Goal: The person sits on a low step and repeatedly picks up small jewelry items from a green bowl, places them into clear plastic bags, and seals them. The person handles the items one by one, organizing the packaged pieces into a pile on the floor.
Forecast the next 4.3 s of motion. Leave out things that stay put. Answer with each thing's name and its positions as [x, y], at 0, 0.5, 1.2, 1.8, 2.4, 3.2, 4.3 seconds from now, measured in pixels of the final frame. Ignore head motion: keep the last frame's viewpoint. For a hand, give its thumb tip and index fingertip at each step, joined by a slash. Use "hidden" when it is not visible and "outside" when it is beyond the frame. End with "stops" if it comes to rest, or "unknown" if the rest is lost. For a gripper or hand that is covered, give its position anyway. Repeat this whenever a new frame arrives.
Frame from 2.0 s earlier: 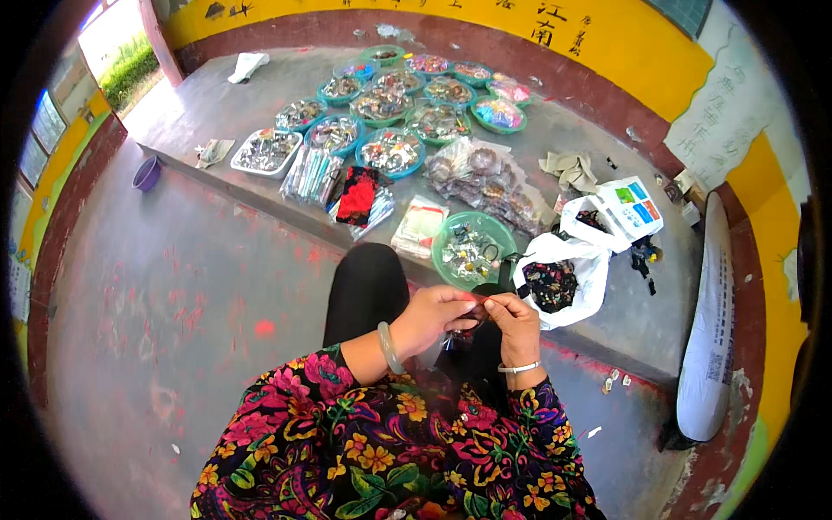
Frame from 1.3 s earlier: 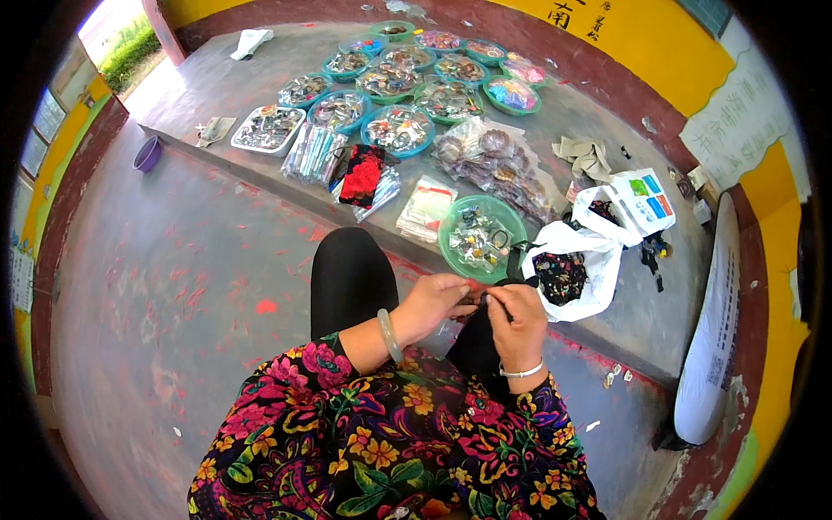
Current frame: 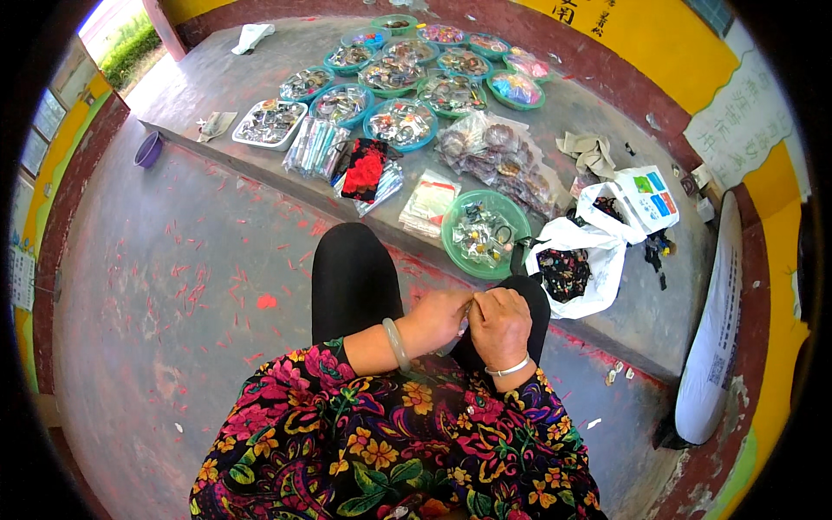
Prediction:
left hand: [469, 309]/[474, 303] [465, 308]/[469, 303] [468, 305]/[472, 299] [462, 288]/[473, 290] [459, 284]/[472, 285] [466, 286]/[481, 284] [475, 298]/[485, 301]
right hand: [478, 302]/[483, 305] [475, 304]/[480, 306] [477, 300]/[481, 302] [505, 289]/[503, 287] [585, 366]/[582, 364] [489, 300]/[491, 294] [493, 310]/[490, 300]

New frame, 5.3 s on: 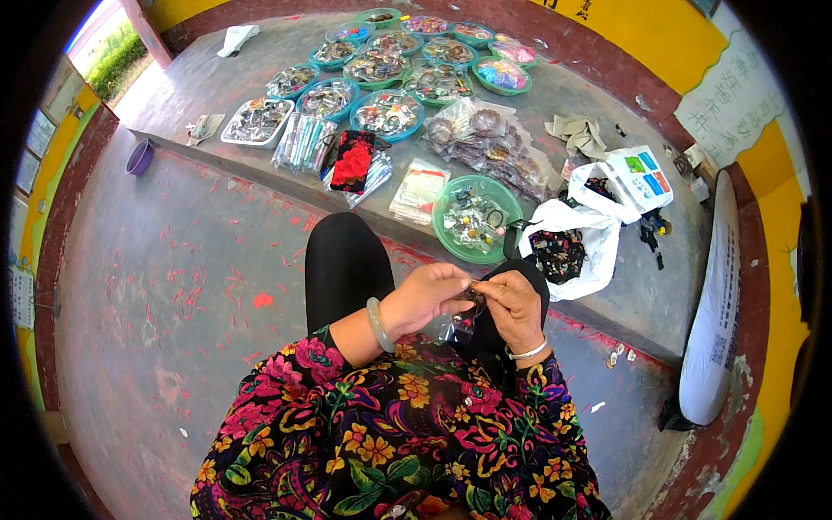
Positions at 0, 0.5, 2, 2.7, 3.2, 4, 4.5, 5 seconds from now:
clear plastic bag with dark hair tie inside: [460, 315] [456, 306] [460, 311] [463, 318] [451, 293] hidden hidden hidden
left hand: [464, 278]/[472, 281] [462, 273]/[470, 274] [451, 293]/[453, 292] [458, 294]/[460, 295] [441, 265]/[444, 268] [410, 255]/[417, 256] [418, 239]/[422, 241] [414, 203]/[409, 210]
right hand: [489, 295]/[479, 286] [483, 285]/[486, 273] [469, 288]/[471, 286] [481, 298]/[481, 297] [466, 309]/[463, 312] [478, 225]/[471, 231] [500, 261]/[500, 256] [499, 260]/[499, 256]

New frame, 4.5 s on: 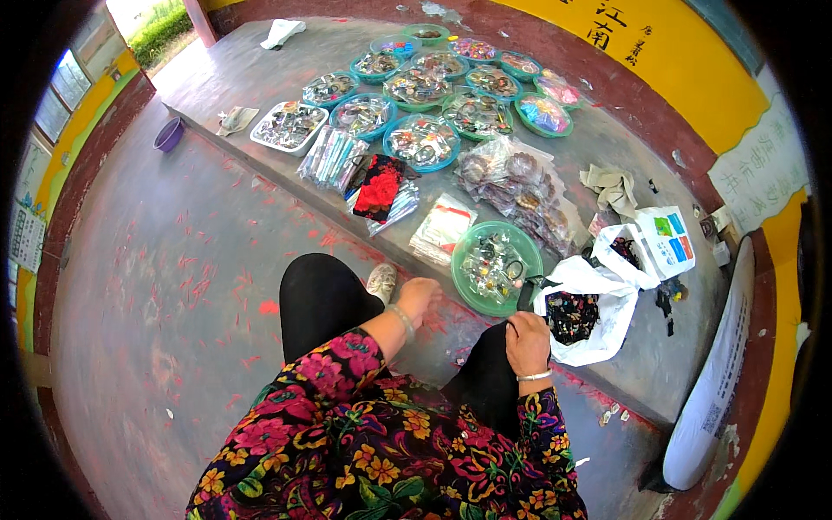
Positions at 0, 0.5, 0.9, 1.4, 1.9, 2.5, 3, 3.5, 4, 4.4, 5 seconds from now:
clear plastic bag with red strip: hidden [445, 225] [447, 226] [444, 228] [448, 226] [491, 265] [491, 313] [486, 305] [479, 333] [479, 333] [473, 337]
left hand: [434, 281]/[438, 284] [436, 237]/[430, 243] [445, 233]/[433, 239] [431, 235]/[427, 236] [432, 224]/[429, 228] [471, 253]/[475, 255] [468, 312]/[473, 316] [462, 314]/[466, 286] [471, 324]/[476, 327] [469, 320]/[468, 323] [465, 331]/[473, 322]
right hand: [513, 322]/[513, 317] [511, 320]/[512, 316] [513, 321]/[515, 319] [510, 319]/[512, 318] [510, 319]/[511, 318] [511, 316]/[512, 313] [507, 326]/[502, 324] [514, 335]/[515, 331] [503, 334]/[507, 325] [501, 335]/[505, 324] [496, 327]/[480, 332]

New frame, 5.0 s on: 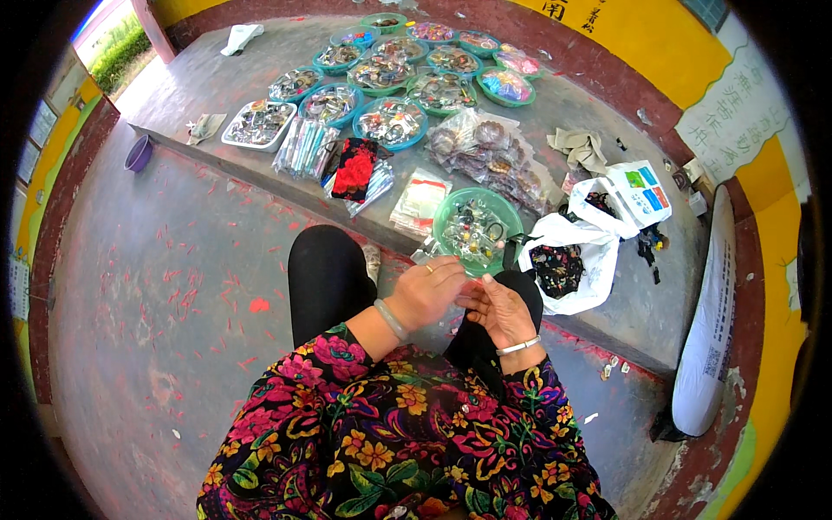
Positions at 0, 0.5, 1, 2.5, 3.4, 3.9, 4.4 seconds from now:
clear plastic bag with red strip: [465, 291] [473, 293] [476, 294] [471, 280] [455, 296] [457, 297] [453, 308]
left hand: [456, 285]/[463, 274] [464, 295]/[474, 279] [466, 306]/[481, 277] [464, 285]/[473, 283] [457, 287]/[463, 287] [455, 292]/[451, 294] [457, 296]/[456, 292]
right hand: [486, 277]/[471, 285] [487, 281]/[477, 281] [495, 296]/[494, 296] [476, 296]/[476, 298] [470, 311]/[474, 313] [472, 304]/[470, 288] [466, 309]/[467, 307]

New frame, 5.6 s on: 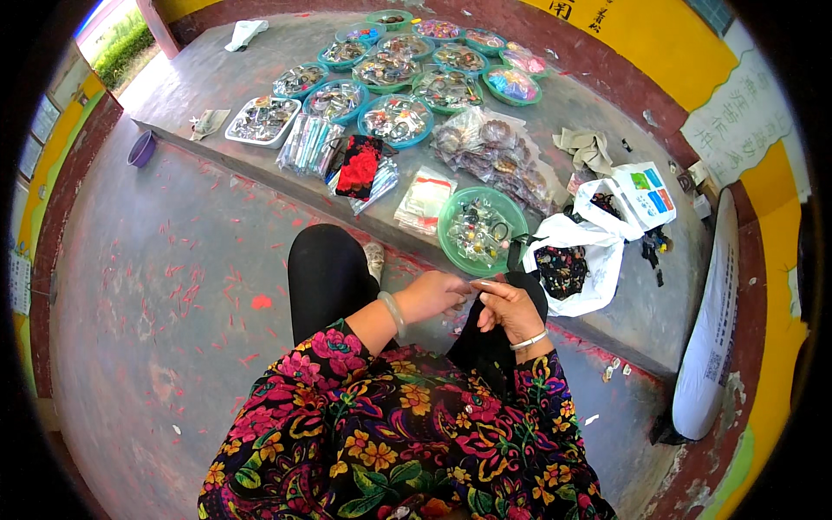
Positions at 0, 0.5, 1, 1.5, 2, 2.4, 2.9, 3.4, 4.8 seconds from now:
black hair tie with charm: hidden hidden hidden hidden hidden hidden hidden [580, 284] [519, 282]
left hand: [463, 299]/[469, 295] [466, 305]/[474, 294] [465, 296]/[469, 286] [466, 284]/[470, 279] [453, 273]/[455, 269] [461, 280]/[462, 273] [464, 283]/[466, 279] stops
right hand: [482, 297]/[471, 292] [478, 299]/[471, 309] [486, 295]/[480, 299] [470, 299]/[472, 298] [476, 301]/[473, 288] [579, 274]/[576, 272] [575, 289]/[577, 286] [581, 281]/[584, 275] [527, 269]/[515, 260]

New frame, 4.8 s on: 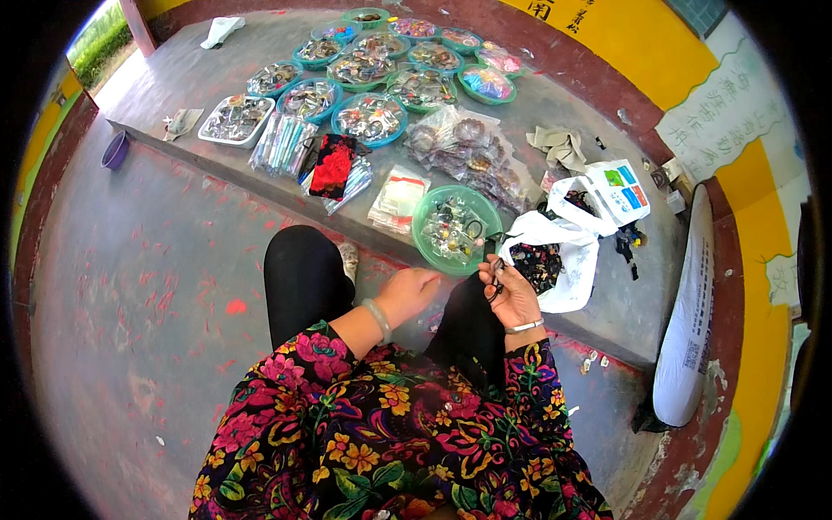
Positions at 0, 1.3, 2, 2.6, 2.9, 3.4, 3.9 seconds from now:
black hair tie with charm: [495, 279] [447, 289] [454, 292] [459, 292] [457, 291] [450, 296] [444, 299]
left hand: [436, 283]/[439, 279] [439, 285]/[444, 278] [445, 294]/[447, 292] [441, 291]/[446, 295] stops
right hand: [503, 266]/[491, 257] [458, 288]/[457, 283] [454, 297]/[458, 291] [464, 294]/[463, 286] [460, 293]/[459, 287] [463, 300]/[454, 293] [466, 302]/[452, 296]

